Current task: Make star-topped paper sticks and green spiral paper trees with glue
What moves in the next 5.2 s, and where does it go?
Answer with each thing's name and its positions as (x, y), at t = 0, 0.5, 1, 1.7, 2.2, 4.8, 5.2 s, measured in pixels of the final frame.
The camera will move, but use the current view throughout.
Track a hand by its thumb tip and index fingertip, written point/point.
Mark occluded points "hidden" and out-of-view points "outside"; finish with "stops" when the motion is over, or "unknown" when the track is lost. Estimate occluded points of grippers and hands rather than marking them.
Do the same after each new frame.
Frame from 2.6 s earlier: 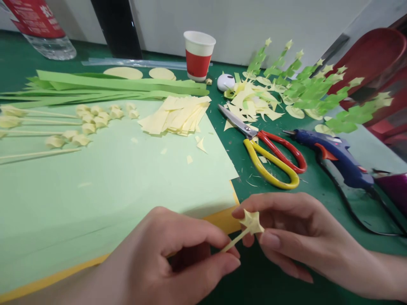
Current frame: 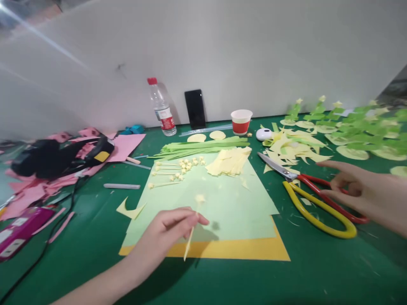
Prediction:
yellow star-topped paper stick: (193, 227) (193, 219) (179, 190) (160, 186) (162, 184) stops
pale yellow paper strip: hidden hidden hidden hidden hidden (251, 154) (263, 202)
left hand: (201, 215)/(210, 230) (189, 204)/(203, 210) (182, 231)/(178, 245) (190, 255)/(194, 274) (190, 256)/(195, 273) (234, 165)/(232, 163) (249, 196)/(253, 189)
right hand: (323, 192)/(316, 183) (208, 218)/(205, 221) (176, 196)/(180, 196) (169, 200)/(172, 192) (172, 197)/(174, 190) unknown

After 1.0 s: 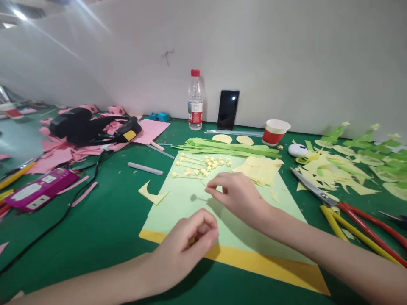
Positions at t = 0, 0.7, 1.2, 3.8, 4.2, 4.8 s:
yellow star-topped paper stick: (207, 186) (183, 176) stops
pale yellow paper strip: hidden hidden hidden (313, 166) (346, 222) (398, 259)
left hand: (218, 228)/(212, 242) (225, 257)/(224, 278) (224, 258)/(225, 277) (277, 173)/(271, 171) (303, 210)/(304, 204) (316, 214)/(319, 226)
right hand: (204, 191)/(207, 191) (192, 193)/(194, 185) (195, 191)/(197, 184) unknown

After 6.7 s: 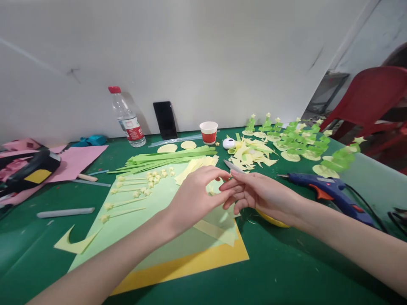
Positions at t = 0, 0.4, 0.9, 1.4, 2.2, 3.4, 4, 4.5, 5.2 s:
pale yellow paper strip: (214, 231) (214, 231) (214, 231) (214, 231) (214, 234) (244, 216) (238, 229) (231, 232) (231, 234)
left hand: (228, 188)/(232, 184) (223, 177)/(226, 185) (216, 176)/(214, 173) (221, 184)/(219, 183) (207, 215)/(205, 213) (219, 192)/(225, 199) (225, 202)/(233, 222) (221, 204)/(225, 225) (224, 209)/(225, 224)
right hand: (227, 172)/(220, 192) (229, 169)/(219, 190) (236, 161)/(260, 190) (234, 178)/(233, 184) (218, 240)/(228, 236) (223, 209)/(225, 233) (223, 206)/(229, 248) (220, 216)/(225, 244) (222, 216)/(243, 241)

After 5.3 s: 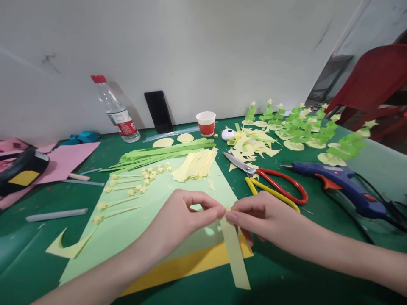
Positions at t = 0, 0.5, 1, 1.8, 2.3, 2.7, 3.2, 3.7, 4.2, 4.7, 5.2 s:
pale yellow paper strip: (235, 248) (235, 254) (224, 261) (225, 267) (231, 269) (224, 275) (236, 273) (229, 279) (227, 289) (222, 289) (221, 278)
left hand: (227, 209)/(226, 224) (228, 212)/(228, 228) (231, 228)/(222, 235) (229, 238)/(222, 242) (231, 225)/(231, 244) (232, 242)/(225, 248) (234, 228)/(236, 247) (236, 246)/(227, 256) (250, 274)/(227, 262) (246, 263)/(234, 261) (238, 248)/(240, 263)
right hand: (223, 219)/(242, 242) (224, 220)/(235, 235) (230, 246)/(233, 248) (229, 243)/(232, 248) (229, 242)/(233, 246) (234, 250)/(234, 256) (239, 234)/(240, 249) (242, 243)/(243, 261) (234, 248)/(236, 256) (239, 255)/(242, 259) (239, 234)/(238, 246)

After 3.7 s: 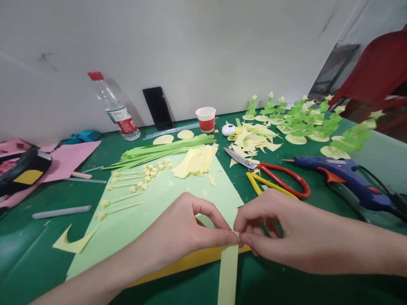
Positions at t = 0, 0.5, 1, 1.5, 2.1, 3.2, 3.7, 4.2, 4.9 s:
pale yellow paper strip: (228, 271) (226, 282) (223, 283) (222, 272) (220, 280) (225, 279) (223, 279) (228, 279) (229, 277)
left hand: (237, 240)/(228, 249) (251, 266)/(227, 256) (246, 256)/(235, 255) (239, 241)/(241, 256) (253, 257)/(245, 258) (246, 247)/(263, 277) (249, 250)/(250, 259) (245, 243)/(258, 267) (247, 240)/(258, 267)
right hand: (242, 237)/(244, 254) (235, 242)/(237, 249) (240, 248)/(243, 253) (240, 228)/(239, 240) (242, 235)/(246, 251) (236, 232)/(247, 250) (237, 233)/(246, 249) (241, 235)/(248, 255) (242, 228)/(248, 246)

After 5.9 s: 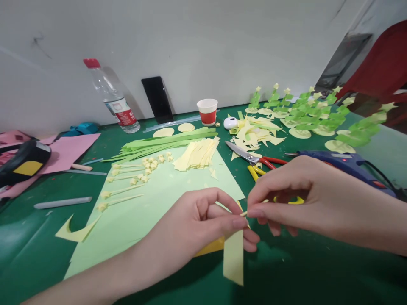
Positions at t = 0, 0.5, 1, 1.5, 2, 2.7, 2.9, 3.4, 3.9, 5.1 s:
pale yellow paper strip: (235, 241) (233, 253) (231, 251) (234, 246) (246, 224) (254, 221) (256, 219) (259, 234) (230, 196) (220, 192)
left hand: (253, 219)/(249, 228) (251, 222)/(255, 250) (259, 230)/(253, 243) (259, 230)/(252, 239) (258, 234)/(255, 242) (258, 241)/(255, 247) (255, 240)/(262, 248) (264, 264)/(265, 273) (260, 228)/(261, 236) (229, 196)/(243, 213)
right hand: (243, 211)/(253, 236) (247, 217)/(256, 236) (247, 219)/(259, 243) (250, 219)/(259, 236) (254, 215)/(265, 230) (257, 220)/(265, 229) (262, 221)/(267, 225) (256, 232)/(262, 231) (240, 185)/(247, 197) (239, 226)/(238, 245)

